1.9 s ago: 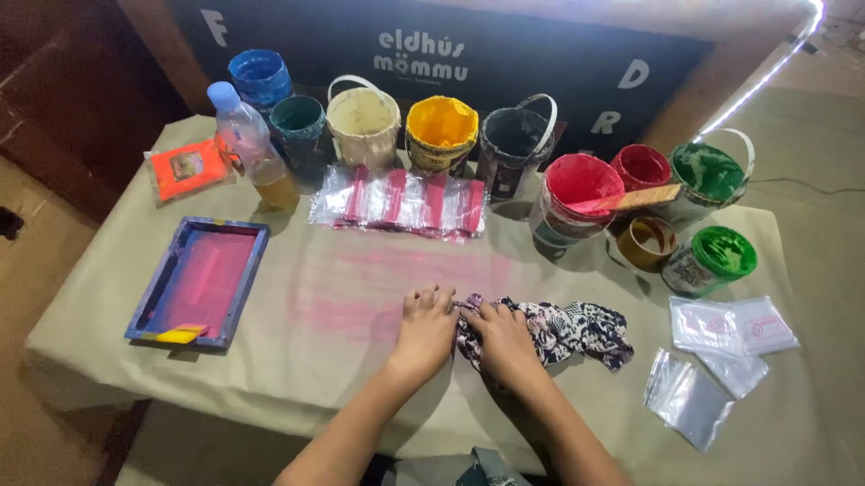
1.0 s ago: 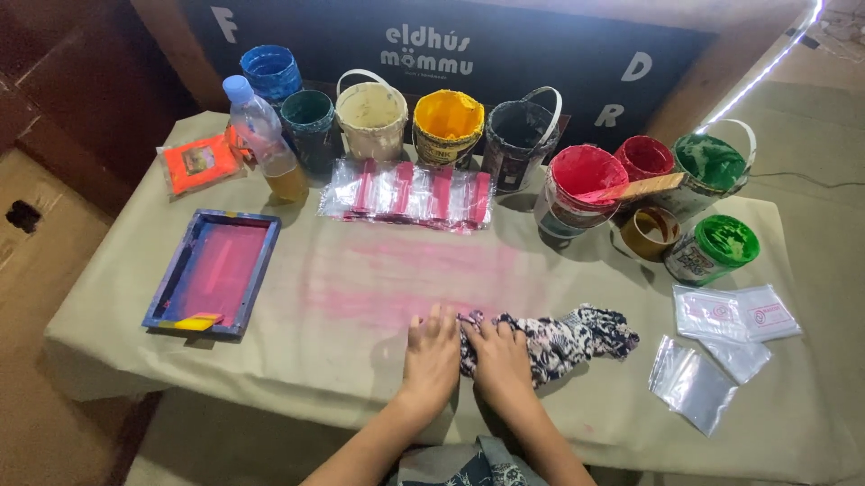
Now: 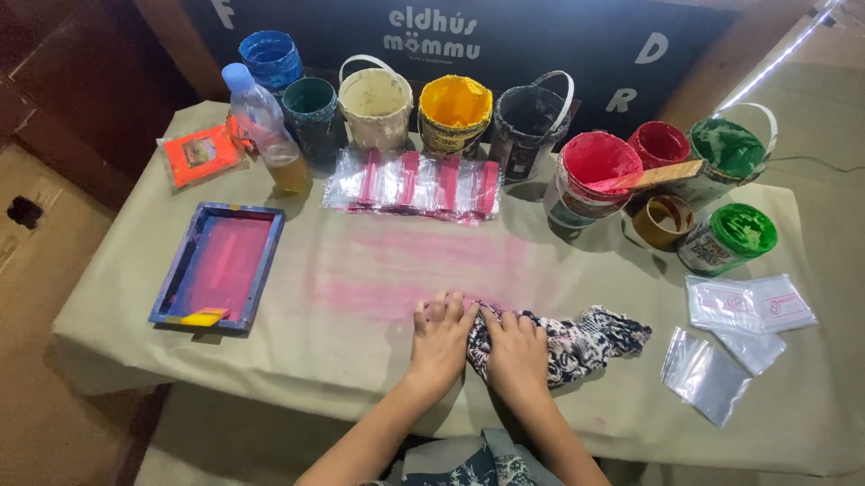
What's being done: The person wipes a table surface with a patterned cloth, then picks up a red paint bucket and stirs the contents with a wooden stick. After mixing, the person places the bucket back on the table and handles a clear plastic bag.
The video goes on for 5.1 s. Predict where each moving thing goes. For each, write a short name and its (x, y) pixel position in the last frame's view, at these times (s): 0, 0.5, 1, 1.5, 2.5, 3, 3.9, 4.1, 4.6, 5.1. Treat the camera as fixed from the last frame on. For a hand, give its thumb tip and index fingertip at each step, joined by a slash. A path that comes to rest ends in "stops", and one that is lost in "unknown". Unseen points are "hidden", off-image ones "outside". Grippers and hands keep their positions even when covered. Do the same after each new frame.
black-and-white patterned cloth: (562, 343) (552, 338) (551, 345) (560, 345) (580, 301) (576, 326) (519, 289) (523, 292) (519, 288) (500, 311)
left hand: (456, 331)/(473, 308) (442, 323)/(456, 305) (437, 346)/(455, 307) (460, 325)/(472, 292) (511, 236)/(514, 232) (499, 289)/(505, 274) (431, 236)/(426, 237) (425, 259)/(426, 261) (419, 246)/(431, 239) (408, 239)/(425, 245)
right hand: (500, 344)/(484, 311) (482, 334)/(466, 306) (487, 347)/(463, 310) (495, 328)/(481, 296) (537, 249)/(523, 234) (510, 291)/(500, 274) (453, 250)/(432, 235) (463, 262)/(443, 262) (456, 254)/(434, 236) (467, 270)/(459, 270)

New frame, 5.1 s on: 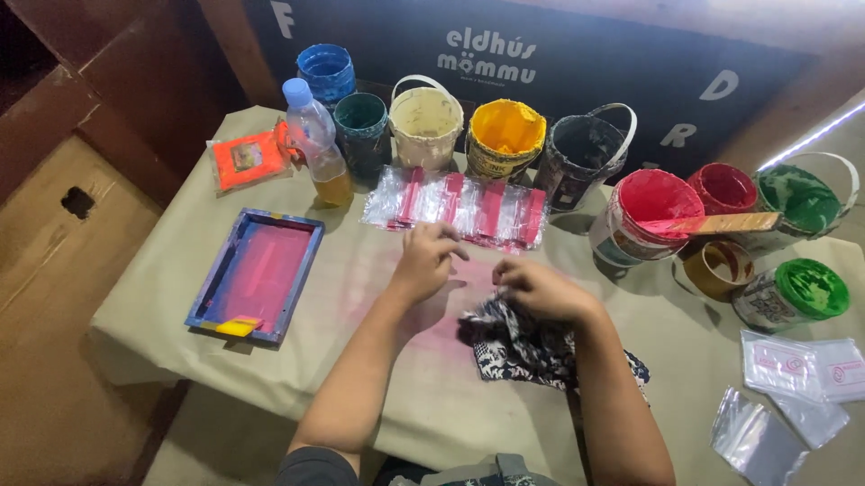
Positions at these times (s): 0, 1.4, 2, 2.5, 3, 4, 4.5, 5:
black-and-white patterned cloth: (538, 344) (545, 316) (549, 320) (550, 321) (548, 323) (518, 317) (509, 325) (511, 312)
left hand: (446, 257)/(462, 265) (443, 275)/(464, 273) (444, 277)/(458, 279) (441, 278)/(459, 281) (447, 279)/(461, 279) (406, 280)/(420, 272) (409, 288)/(420, 276) (414, 268)/(424, 263)
right hand: (506, 297)/(497, 295) (493, 286)/(473, 271) (498, 293)/(479, 277) (497, 295)/(476, 281) (492, 294)/(476, 274) (454, 291)/(432, 270) (441, 293)/(429, 275) (451, 272)/(433, 260)

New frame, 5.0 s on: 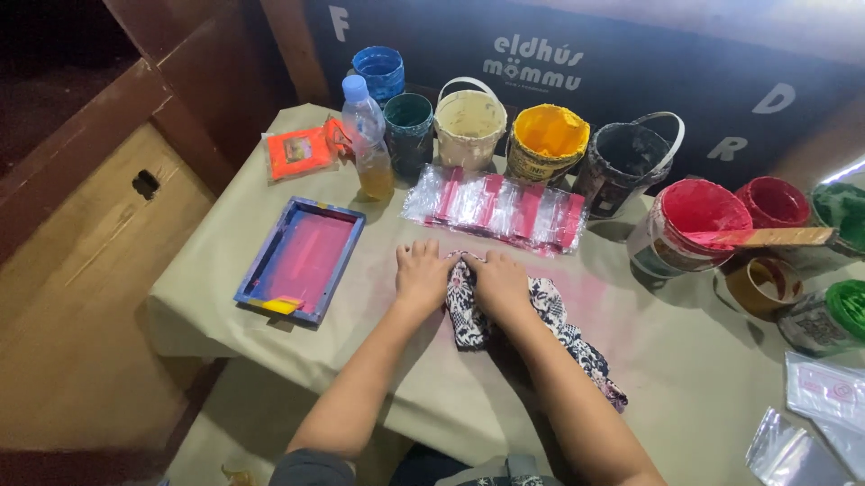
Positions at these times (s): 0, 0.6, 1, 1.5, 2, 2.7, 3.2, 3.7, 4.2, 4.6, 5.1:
black-and-white patterned cloth: (541, 316) (543, 334) (538, 323) (536, 325) (547, 337) (538, 325) (529, 323) (537, 345) (532, 317) (540, 349) (535, 322)
left hand: (446, 266)/(456, 262) (448, 286)/(460, 274) (447, 275)/(455, 262) (443, 274)/(455, 262) (454, 297)/(466, 280) (450, 279)/(459, 264) (441, 281)/(439, 258) (448, 309)/(451, 286) (452, 273)/(457, 251) (458, 304)/(461, 286) (447, 272)/(457, 261)
right hand: (483, 273)/(465, 260) (484, 297)/(469, 276) (477, 282)/(464, 262) (476, 284)/(466, 262) (489, 308)/(478, 283) (475, 278)/(469, 264) (460, 273)/(448, 257) (473, 319)/(459, 287) (475, 272)/(464, 254) (479, 315)/(466, 288) (478, 280)/(463, 261)

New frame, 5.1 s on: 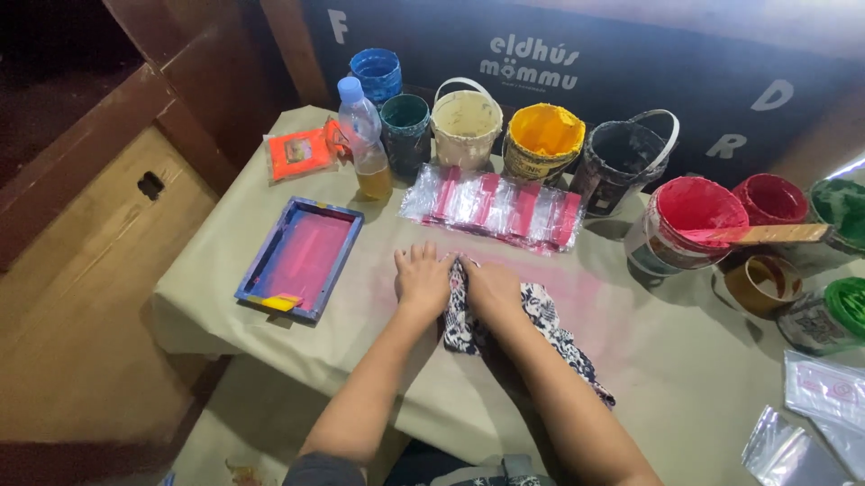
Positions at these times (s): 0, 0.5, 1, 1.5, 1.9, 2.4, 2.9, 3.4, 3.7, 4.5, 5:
black-and-white patterned cloth: (532, 320) (535, 343) (529, 324) (552, 367) (561, 323) (575, 398) (582, 429) (573, 377) (566, 393) (550, 394) (545, 368)
left hand: (445, 270)/(455, 259) (450, 291)/(459, 275) (450, 278)/(455, 256) (477, 317)/(492, 296) (496, 262)/(502, 249) (494, 350)/(502, 314) (505, 413)/(513, 374) (497, 344)/(501, 314) (480, 363)/(484, 337) (468, 358)/(470, 326) (465, 327)/(467, 299)
right hand: (476, 278)/(462, 260) (479, 304)/(466, 277) (474, 282)/(461, 258) (517, 327)/(501, 295) (515, 269)/(507, 250) (508, 346)/(507, 317) (519, 412)/(519, 372) (512, 353)/(506, 315) (505, 378)/(492, 340) (487, 368)/(477, 329) (479, 332)/(475, 300)

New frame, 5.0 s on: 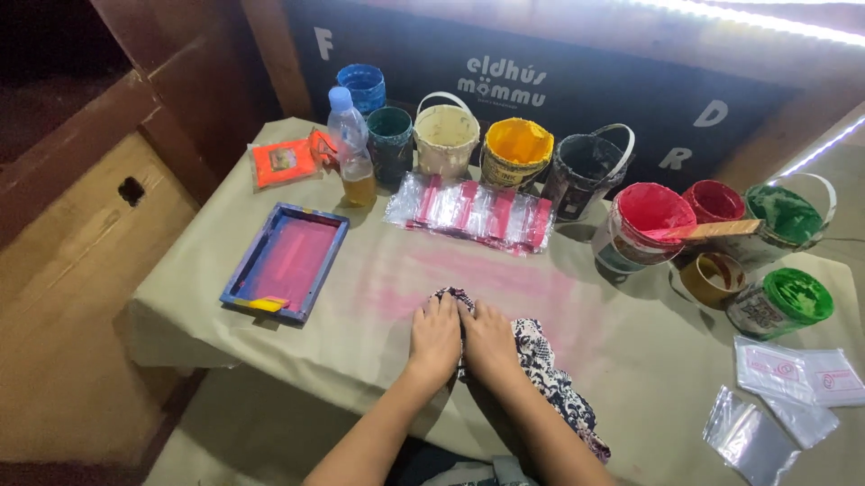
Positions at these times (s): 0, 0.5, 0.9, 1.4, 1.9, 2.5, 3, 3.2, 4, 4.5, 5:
black-and-white patterned cloth: (527, 362) (531, 388) (528, 372) (564, 401) (567, 384) (549, 388) (508, 364) (500, 368) (562, 405) (566, 415) (581, 394)
left hand: (451, 326)/(452, 299) (453, 358)/(456, 327) (454, 336)/(457, 307) (481, 368)/(497, 336) (505, 329)/(509, 312) (476, 356)/(476, 326) (438, 334)/(430, 307) (433, 339)/(425, 313) (503, 332)/(506, 321) (490, 370)/(501, 342) (510, 337)/(521, 321)
right hand: (464, 330)/(460, 300) (481, 376)/(464, 329) (469, 339)/(464, 309) (523, 386)/(502, 342) (525, 341)/(517, 316) (489, 360)/(482, 333) (437, 333)/(442, 314) (433, 341)/(439, 324) (519, 362)/(514, 341) (524, 387)/(513, 345) (539, 350)/(531, 323)

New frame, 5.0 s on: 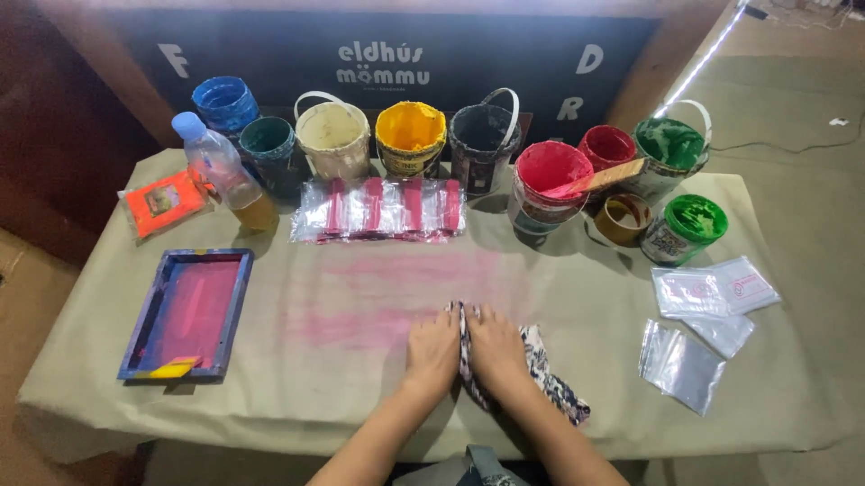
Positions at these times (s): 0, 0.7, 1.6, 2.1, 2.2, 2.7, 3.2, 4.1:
black-and-white patterned cloth: (527, 364) (526, 372) (523, 387) (512, 389) (508, 388) (482, 375) (484, 371) (485, 385)
left hand: (450, 327)/(457, 308) (453, 339)/(455, 307) (440, 361)/(442, 330) (420, 367)/(423, 336) (407, 382)/(415, 336) (394, 352)/(398, 323) (397, 344)/(402, 315) (401, 360)/(406, 331)
right hand: (480, 332)/(467, 308) (476, 338)/(467, 306) (469, 365)/(453, 329) (445, 373)/(426, 334) (446, 377)/(419, 336) (418, 360)/(402, 326) (425, 344)/(412, 317) (426, 367)/(412, 337)

